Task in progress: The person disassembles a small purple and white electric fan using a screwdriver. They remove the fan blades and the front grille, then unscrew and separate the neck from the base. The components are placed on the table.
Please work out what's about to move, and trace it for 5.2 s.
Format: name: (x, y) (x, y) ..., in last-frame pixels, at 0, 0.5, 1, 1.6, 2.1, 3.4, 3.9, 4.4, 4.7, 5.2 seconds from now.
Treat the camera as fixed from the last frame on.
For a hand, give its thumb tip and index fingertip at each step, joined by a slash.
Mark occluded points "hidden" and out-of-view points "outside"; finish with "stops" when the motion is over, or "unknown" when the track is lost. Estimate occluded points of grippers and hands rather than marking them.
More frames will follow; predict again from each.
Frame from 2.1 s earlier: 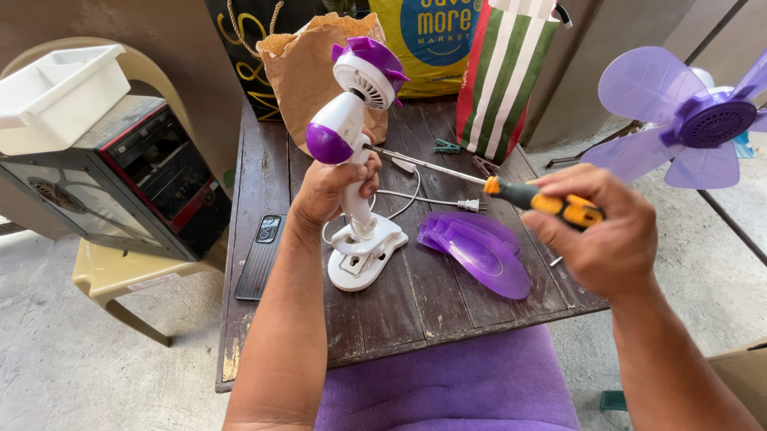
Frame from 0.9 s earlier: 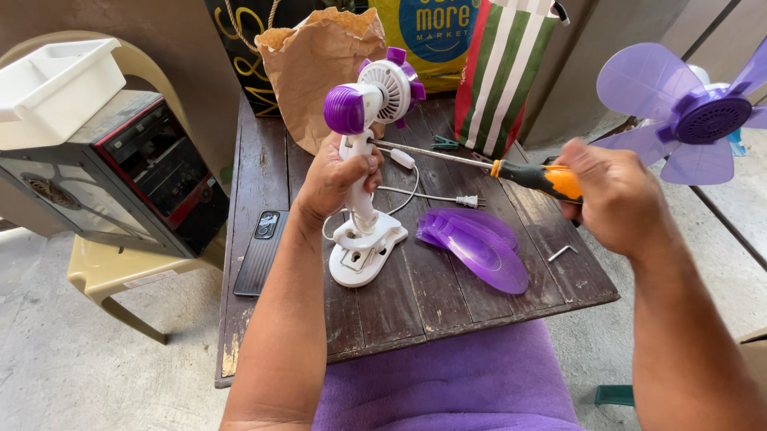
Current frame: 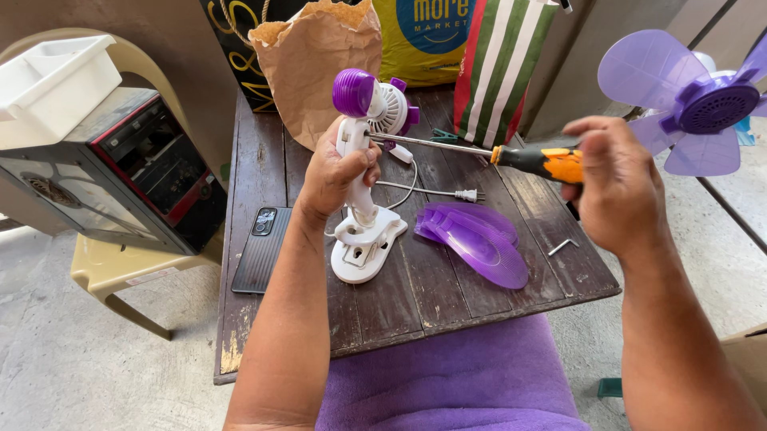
orange and black screwdriver: (495, 154) (499, 147) (500, 140) (500, 149) (488, 152) (496, 137) (504, 124) (497, 141) (501, 142) (495, 224)
purple and white fan motor head: (374, 102) (374, 103) (376, 104) (375, 106) (364, 108) (369, 110) (373, 111) (372, 113) (374, 112) (359, 117)
white curved neck half shell: (352, 180) (352, 179) (355, 180) (354, 179) (350, 171) (358, 169) (364, 166) (363, 170) (363, 168) (344, 162)
white curved neck half shell: (361, 180) (361, 179) (363, 180) (363, 180) (359, 171) (367, 169) (372, 166) (370, 170) (371, 168) (355, 160)
white fan clip base: (364, 245) (366, 245) (367, 245) (367, 246) (370, 242) (380, 239) (378, 238) (375, 240) stops
left hand: (369, 155)/(376, 127) (370, 154)/(375, 128) (371, 155)/(376, 131) (371, 156)/(374, 133) (328, 117)/(362, 133) (332, 122)/(369, 137) (332, 117)/(356, 127) (350, 113)/(358, 123) (362, 132)/(363, 127) (366, 159)/(355, 148)
right hand: (557, 145)/(592, 124) (556, 148)/(600, 113) (562, 149)/(606, 104) (577, 144)/(593, 116) (545, 166)/(568, 137) (578, 110)/(566, 115) (562, 125)/(577, 94) (562, 120)/(558, 126) (568, 151)/(569, 125) (544, 235)/(550, 222)

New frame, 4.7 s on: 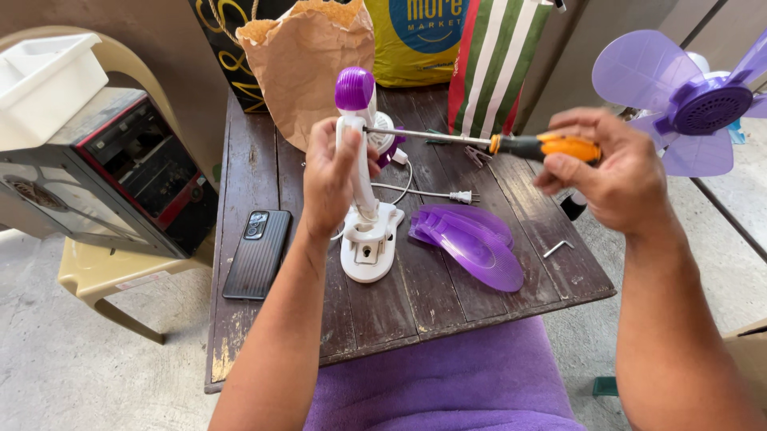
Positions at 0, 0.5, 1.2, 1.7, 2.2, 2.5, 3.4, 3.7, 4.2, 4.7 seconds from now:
orange and black screwdriver: (494, 144) (489, 227) (477, 219) (475, 219) (472, 226) (471, 217) (478, 213) stops
purple and white fan motor head: (366, 113) (351, 118) (356, 117) (357, 120) (372, 137) (369, 138) (368, 138) (365, 138) stops
white curved neck half shell: (355, 170) (336, 163) (340, 164) (340, 163) (351, 164) stops
white curved neck half shell: (363, 170) (347, 161) (349, 162) (351, 160) (362, 164) stops
left hand: (354, 133)/(355, 128) (358, 161)/(346, 149) (360, 161)/(348, 148) (358, 163)/(350, 154) (355, 170)/(360, 166) (350, 171)/(360, 173) stops
right hand: (561, 154)/(563, 127) (537, 237)/(544, 224) (519, 220)/(523, 206) (503, 236)/(516, 217) (527, 201)/(511, 226) (534, 217)/(529, 204) (534, 209)/(526, 207) (539, 206)/(532, 205) (534, 202)/(529, 199) (521, 198)/(523, 187)

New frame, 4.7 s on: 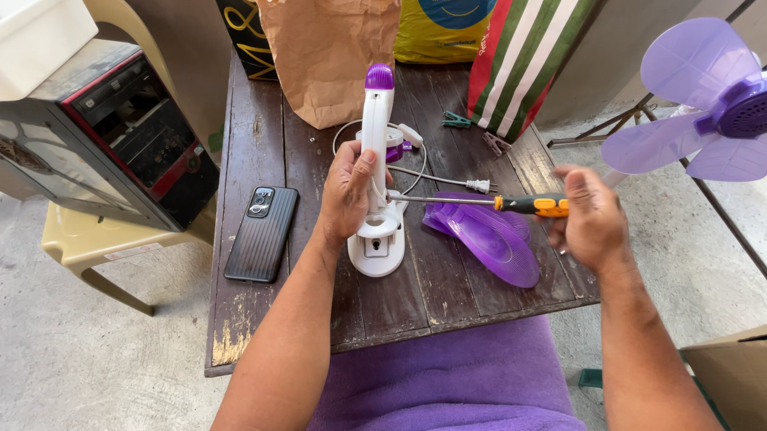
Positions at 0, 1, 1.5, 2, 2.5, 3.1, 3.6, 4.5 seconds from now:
purple and white fan motor head: (387, 115) (383, 115) (385, 118) (381, 115) (380, 115) (380, 115) (377, 119) (372, 111)
left hand: (370, 151)/(380, 149) (367, 151)/(377, 149) (332, 153)/(379, 144) (338, 151)/(375, 143) (341, 151)/(375, 144) (347, 152)/(377, 146) (371, 161)/(374, 146) (370, 155)/(371, 144)
right hand: (549, 193)/(550, 181) (560, 188)/(558, 175) (557, 186)/(560, 165) (556, 219)/(573, 175) (567, 197)/(563, 177) (575, 179)/(560, 172) (546, 194)/(539, 187) (546, 203)/(552, 183)

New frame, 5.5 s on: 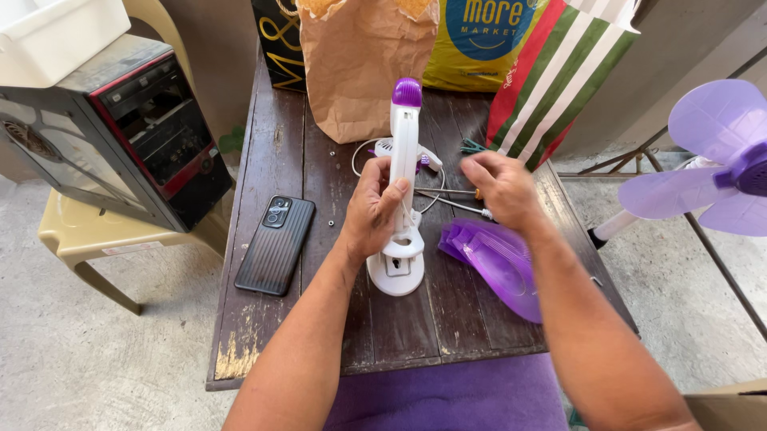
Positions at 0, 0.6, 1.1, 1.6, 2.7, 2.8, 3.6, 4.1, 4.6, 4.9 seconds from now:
purple and white fan motor head: (403, 127) (397, 118) (409, 129) (406, 129) (395, 103) (382, 100) (371, 150) (364, 163) stops
white curved neck half shell: (399, 165) (401, 166) (346, 177) (344, 246) (337, 215) stops
white curved neck half shell: (410, 165) (411, 157) (424, 165) (424, 165) (419, 172) (425, 174) stops
small metal screw: hidden hidden hidden hidden hidden hidden (411, 123) (417, 123) (434, 120) (444, 119)
left hand: (404, 180)/(403, 163) (408, 170)/(401, 163) (342, 159)/(347, 167) (376, 138)/(358, 132) (425, 97)/(416, 62) (414, 97)/(401, 54) (387, 174)/(408, 145) (415, 125)/(410, 114) (416, 129)/(418, 114) (431, 143)/(421, 117)
right hand: (466, 166)/(462, 174) (419, 138)/(407, 156) (438, 140)/(415, 156) (436, 140)/(414, 157) (423, 146)/(410, 164) (427, 144)/(413, 165) (430, 145)/(413, 160) (423, 148)/(428, 114) (427, 151)/(429, 114) (441, 132)/(436, 119)

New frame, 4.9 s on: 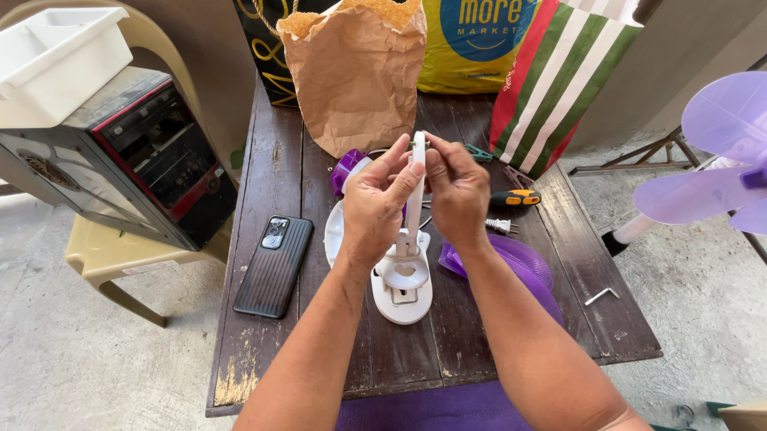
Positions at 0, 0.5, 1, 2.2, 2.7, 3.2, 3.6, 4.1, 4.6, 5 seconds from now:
white curved neck half shell: (416, 192) (408, 191) (408, 192) (450, 195) (463, 200) (339, 262) (354, 300) (357, 326) (357, 326) (348, 271)
small metal screw: (433, 137) (452, 133) (446, 272) hidden hidden (453, 278) stops
small metal screw: hidden hidden hidden (431, 235) hidden hidden hidden (449, 269) stops
left hand: (417, 166)/(407, 137) (409, 167)/(409, 139) (414, 181)/(391, 140) (433, 263)/(433, 250) (422, 280)/(423, 249) (337, 320)/(329, 305) (376, 356)/(349, 331) (170, 427)/(207, 303) (323, 333)/(298, 280) (364, 309)/(340, 305)
right hand: (429, 152)/(425, 137) (465, 129)/(457, 133) (438, 282)/(440, 271) (461, 236)/(443, 231) (441, 262)/(431, 240) (456, 313)/(460, 298) (462, 323)/(473, 294) (687, 325)/(601, 269) (626, 303)/(555, 268) (483, 258)/(450, 251)

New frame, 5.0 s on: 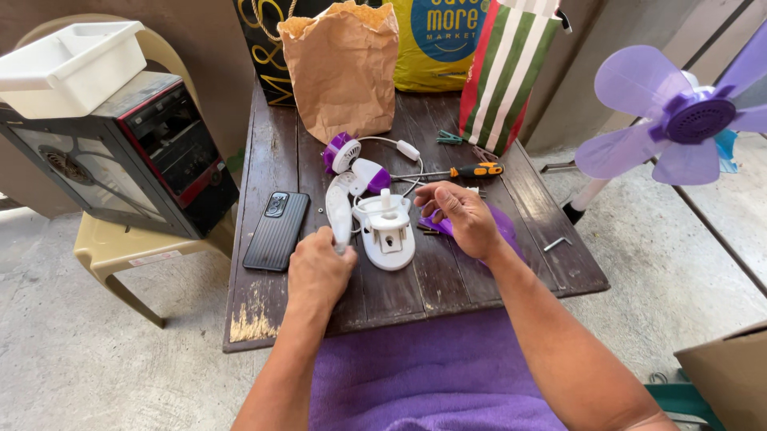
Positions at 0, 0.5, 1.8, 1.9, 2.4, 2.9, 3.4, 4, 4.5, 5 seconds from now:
white curved neck half shell: (338, 212) (364, 143) (409, 143) (403, 145) (380, 150) (377, 150) (374, 155) (380, 153) (383, 151) (373, 158)
small metal screw: (424, 227) (424, 227) (424, 227) (424, 227) (424, 227) (424, 227) (426, 229) (401, 203) stops
left hand: (352, 246)/(332, 245) (372, 193)/(362, 190) (405, 192)/(396, 188) (406, 195)/(397, 193) (393, 199)/(379, 168) (388, 200)/(386, 180) (387, 202)/(388, 193) (385, 203)/(389, 184) (382, 204)/(389, 186) (385, 201)/(379, 186)
right hand: (444, 190)/(420, 193) (403, 205)/(397, 196) (418, 181)/(419, 170) (404, 184)/(405, 160) (397, 192)/(393, 169) (392, 196)/(387, 176) (433, 232)/(432, 227) (403, 199)/(403, 191) (392, 197)/(392, 189) (395, 199)/(390, 192)

